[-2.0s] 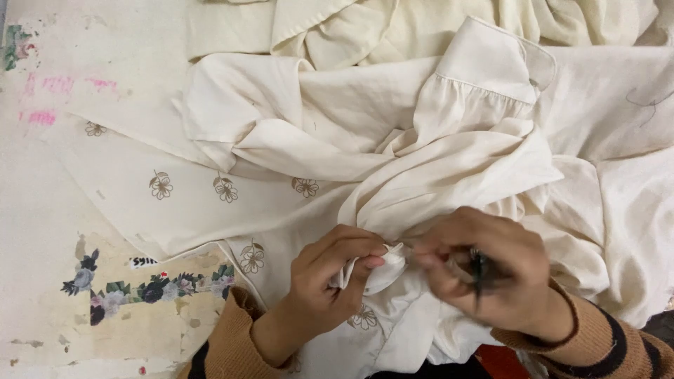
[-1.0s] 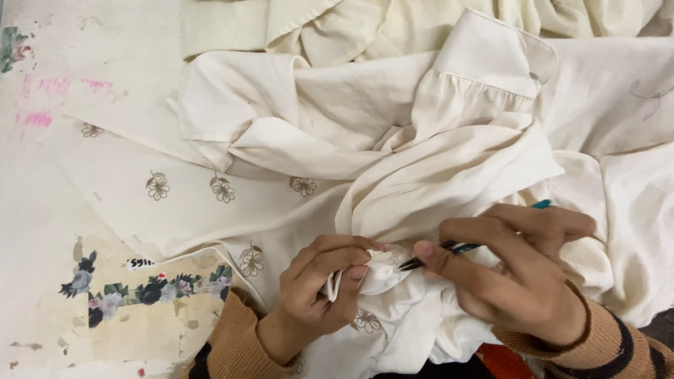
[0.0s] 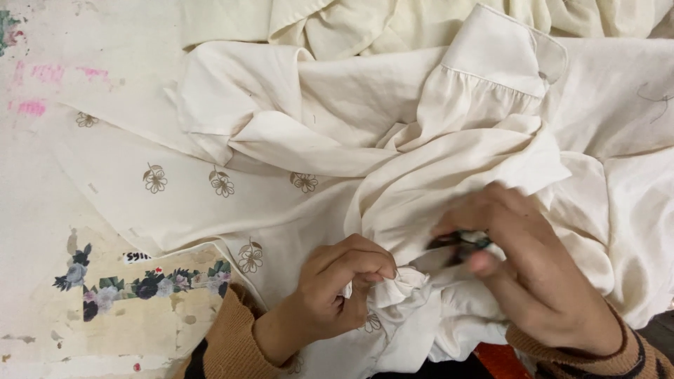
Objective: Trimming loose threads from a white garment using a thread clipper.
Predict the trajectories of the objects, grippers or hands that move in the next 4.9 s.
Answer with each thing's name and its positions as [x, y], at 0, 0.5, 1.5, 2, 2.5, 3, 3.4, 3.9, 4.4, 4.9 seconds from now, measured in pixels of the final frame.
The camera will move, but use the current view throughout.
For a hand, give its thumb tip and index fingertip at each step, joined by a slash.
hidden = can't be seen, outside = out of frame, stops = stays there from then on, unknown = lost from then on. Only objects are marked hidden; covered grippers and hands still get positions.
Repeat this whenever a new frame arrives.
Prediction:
white shirt with embroidered flowers: [392, 219] [395, 220] [425, 293] [418, 313] [435, 346] [437, 373] outside outside outside [461, 363]
teal-handled thread clipper: [458, 244] [437, 273] [518, 375] outside outside outside outside outside outside outside
left hand: [372, 269]/[391, 270] [374, 274]/[393, 274] [363, 334]/[377, 321] outside outside outside outside outside outside outside
right hand: [475, 258]/[440, 234] [432, 259]/[421, 260] [475, 356]/[446, 363] [467, 373]/[439, 345] outside outside/[485, 378] outside outside outside outside

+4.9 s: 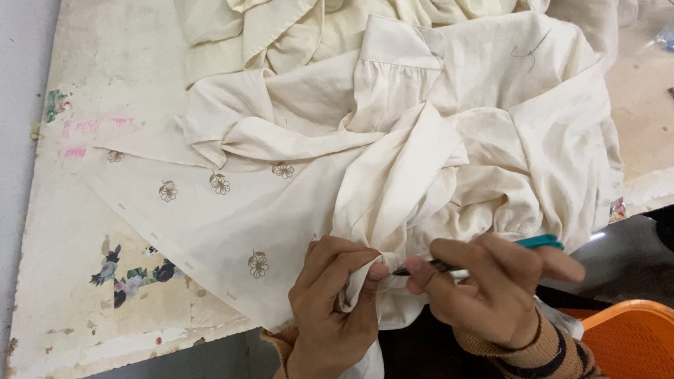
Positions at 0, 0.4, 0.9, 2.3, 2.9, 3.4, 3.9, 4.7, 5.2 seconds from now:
white shirt with embroidered flowers: [371, 208] [365, 207] [365, 205] [404, 205] [391, 197] [364, 200] [347, 202] [369, 205] [400, 196]
teal-handled thread clipper: [453, 263] [458, 251] [439, 249] [471, 316] [493, 298] [477, 287] [420, 288] [448, 237] [481, 233]
left hand: [381, 260]/[381, 265] [368, 256]/[379, 254] [300, 209]/[313, 201] [416, 309]/[416, 309] [400, 284]/[406, 275] [367, 274]/[369, 271] [318, 270]/[348, 269] [343, 234]/[348, 234] [397, 241]/[398, 235]
right hand: [412, 268]/[420, 271] [420, 281]/[418, 250] [396, 259]/[394, 238] [425, 289]/[420, 277] [424, 286]/[426, 263] [425, 267]/[426, 251] [358, 311]/[362, 254] [432, 229]/[402, 223] [416, 207]/[416, 194]

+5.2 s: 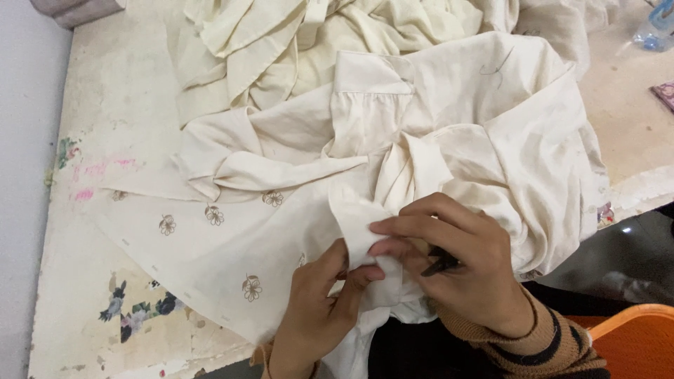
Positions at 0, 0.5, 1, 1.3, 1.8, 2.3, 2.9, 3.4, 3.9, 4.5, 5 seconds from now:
white shirt with embroidered flowers: [369, 226] [384, 222] [389, 227] [399, 228] [413, 221] [398, 220] [332, 224] [349, 217] [351, 214] [345, 215] [340, 214]
teal-handled thread clipper: [441, 261] [475, 292] [572, 191] [539, 226] [482, 263] [515, 229] [461, 279] [410, 283] [364, 338] [392, 284] [384, 279]
left hand: [373, 269]/[373, 263] [363, 273]/[386, 267] [329, 242]/[307, 185] [382, 280]/[380, 302] [390, 282]/[354, 252] [358, 245]/[355, 283] [252, 213]/[278, 218] [299, 246]/[297, 241] [314, 272]/[309, 271] [338, 286]/[333, 278] [339, 287]/[334, 283]
right hand: [381, 238]/[377, 228] [459, 280]/[435, 303] [551, 152]/[543, 160] [497, 202]/[496, 195] [407, 262]/[417, 246] [477, 190]/[476, 181] [397, 333]/[385, 335] [347, 286]/[351, 268] [331, 317]/[318, 320] [355, 278]/[349, 271] [357, 268]/[353, 273]

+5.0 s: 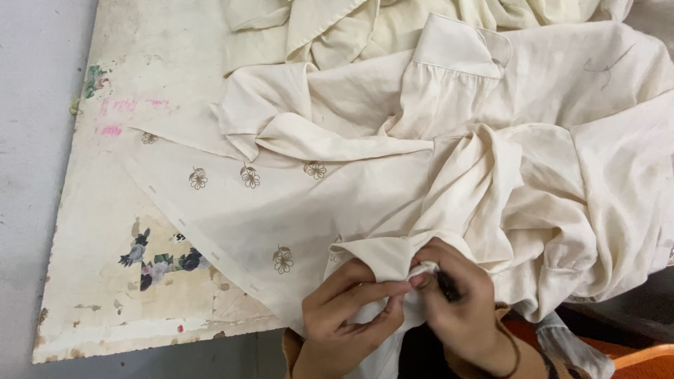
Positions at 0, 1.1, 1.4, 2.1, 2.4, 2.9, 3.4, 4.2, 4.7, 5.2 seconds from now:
white shirt with embroidered flowers: [411, 206] [375, 226] [358, 212] [366, 213] [369, 223] [351, 228] [346, 231] [355, 227] [359, 229] [369, 233]
teal-handled thread clipper: [447, 285] [611, 193] [597, 203] [672, 158] [487, 252] [506, 271] [449, 268] [439, 263] [461, 328] [487, 344]
left hand: [402, 287]/[405, 284] [297, 261]/[296, 247] [178, 160]/[148, 156] [175, 242]/[200, 206] [324, 295]/[349, 283] [340, 242]/[358, 236] [358, 283]/[376, 254] [377, 281]/[395, 254] [378, 286]/[399, 276] [398, 286]/[401, 253]
right hand: [417, 267]/[409, 271] [548, 164]/[551, 162] [553, 181]/[548, 176] [619, 150]/[622, 122] [449, 236]/[469, 199] [448, 273]/[473, 246] [447, 264]/[420, 257] [456, 265]/[421, 256] [409, 311]/[419, 304] [445, 328]/[449, 325]

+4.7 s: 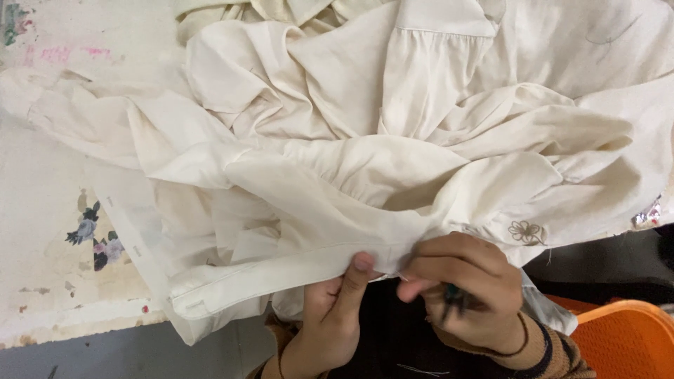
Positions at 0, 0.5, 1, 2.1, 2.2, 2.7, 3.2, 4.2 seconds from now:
teal-handled thread clipper: [453, 298] [480, 314] [459, 273] [487, 305] [472, 312] [496, 295] [616, 225] [475, 245]
left hand: [364, 256]/[386, 245] [386, 256]/[388, 220] [370, 254]/[375, 225] [386, 260]/[379, 247] [392, 261]/[380, 243] [389, 246]/[391, 248] [357, 255]/[336, 222] [355, 250]/[350, 236]
right hand: [398, 282]/[408, 274] [436, 299]/[440, 295] [459, 293]/[449, 244] [424, 280]/[442, 256] [420, 261]/[430, 251] [476, 271]/[461, 280] [628, 188]/[610, 197] [436, 274]/[433, 243]

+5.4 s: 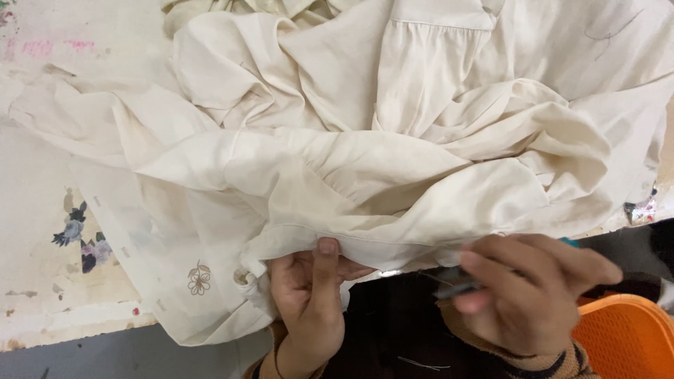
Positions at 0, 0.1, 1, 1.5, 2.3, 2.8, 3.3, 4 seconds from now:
white shirt with embroidered flowers: [337, 192] [340, 192] [347, 206] [351, 195] [351, 197] [347, 194] [345, 196] [350, 200]
teal-handled thread clipper: [476, 278] [466, 258] [519, 252] [465, 310] [453, 312] [476, 246] [516, 273] [482, 287]
left hand: [326, 248]/[315, 216] [330, 247]/[319, 215] [427, 270]/[409, 287] [386, 242]/[388, 243] [394, 255]/[404, 248] [384, 260]/[400, 260] [390, 262]/[402, 263] [368, 272]/[384, 275]
right hand: [466, 288]/[462, 253] [446, 274]/[443, 248] [494, 227]/[486, 220] [431, 255]/[430, 250] [416, 264]/[422, 246] [462, 254]/[459, 234] [487, 293]/[484, 250] [424, 275]/[427, 261]

